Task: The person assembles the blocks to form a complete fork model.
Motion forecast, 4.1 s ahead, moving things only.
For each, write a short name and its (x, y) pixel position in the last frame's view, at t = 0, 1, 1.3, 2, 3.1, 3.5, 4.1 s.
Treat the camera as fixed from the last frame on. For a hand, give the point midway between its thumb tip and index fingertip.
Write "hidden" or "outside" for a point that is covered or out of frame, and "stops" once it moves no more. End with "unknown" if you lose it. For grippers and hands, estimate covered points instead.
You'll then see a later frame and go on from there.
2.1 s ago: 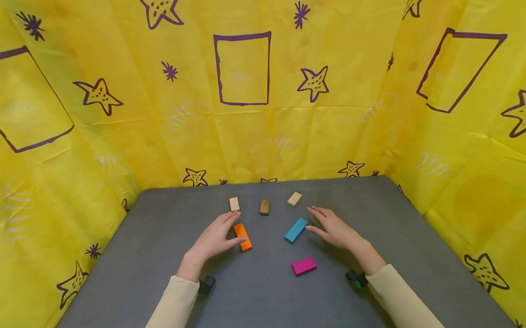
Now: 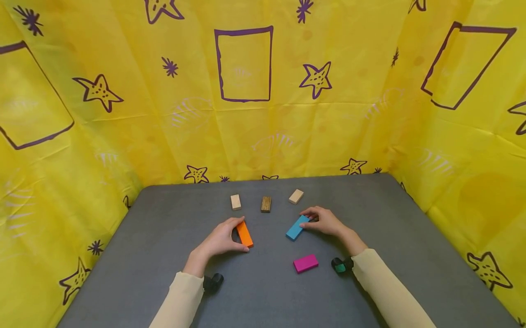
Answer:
orange rectangular block: (245, 234) (247, 234) (250, 233) (256, 234) (265, 243) stops
left hand: (243, 235) (245, 233) (248, 234) (254, 234) (264, 243) stops

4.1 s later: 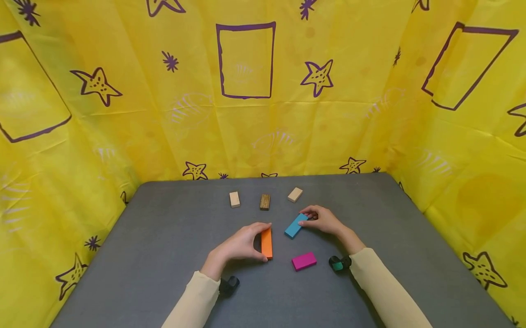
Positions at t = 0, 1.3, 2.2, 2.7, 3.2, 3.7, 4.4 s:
left hand: (267, 244) (271, 249) (271, 251) (270, 251) (270, 250) (270, 258) (270, 259)

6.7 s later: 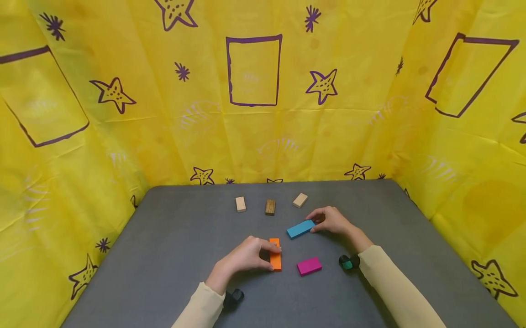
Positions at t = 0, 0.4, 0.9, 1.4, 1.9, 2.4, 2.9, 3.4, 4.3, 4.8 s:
blue rectangular block: (301, 229) (300, 227) (300, 227) (297, 225) (294, 225) (290, 225) (286, 226) (284, 228) (279, 228) (276, 230)
right hand: (306, 227) (305, 227) (306, 227) (304, 226) (301, 226) (298, 226) (294, 228) (291, 229) (285, 230) (283, 232)

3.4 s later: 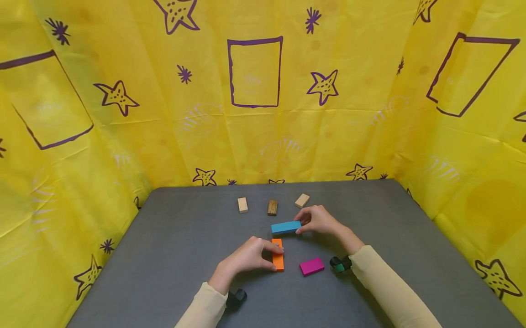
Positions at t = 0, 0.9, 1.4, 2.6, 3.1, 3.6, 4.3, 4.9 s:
blue rectangular block: (286, 228) (281, 228) (278, 230) (275, 233) stops
right hand: (293, 229) (287, 230) (285, 232) (283, 236) stops

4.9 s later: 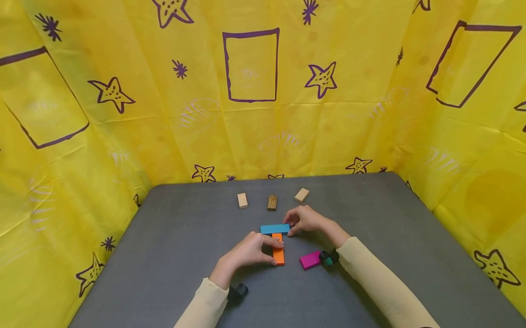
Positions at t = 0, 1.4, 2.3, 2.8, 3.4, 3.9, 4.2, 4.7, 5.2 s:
right hand: (283, 232) (299, 229) (317, 254) (314, 256) (307, 250) (304, 248) (303, 252) (305, 258) (305, 259)

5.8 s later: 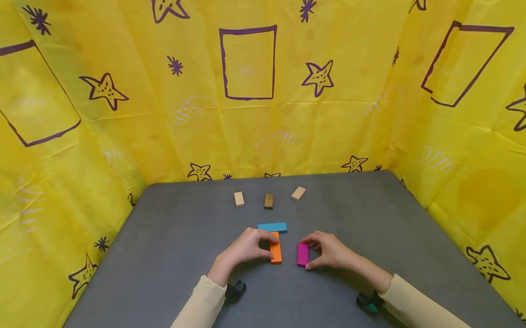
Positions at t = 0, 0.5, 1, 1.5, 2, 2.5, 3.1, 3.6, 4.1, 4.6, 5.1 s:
magenta rectangular block: (302, 254) (297, 260) (292, 265) (286, 269) (281, 272) (279, 275) stops
right hand: (301, 258) (295, 263) (290, 268) (284, 273) (279, 276) stops

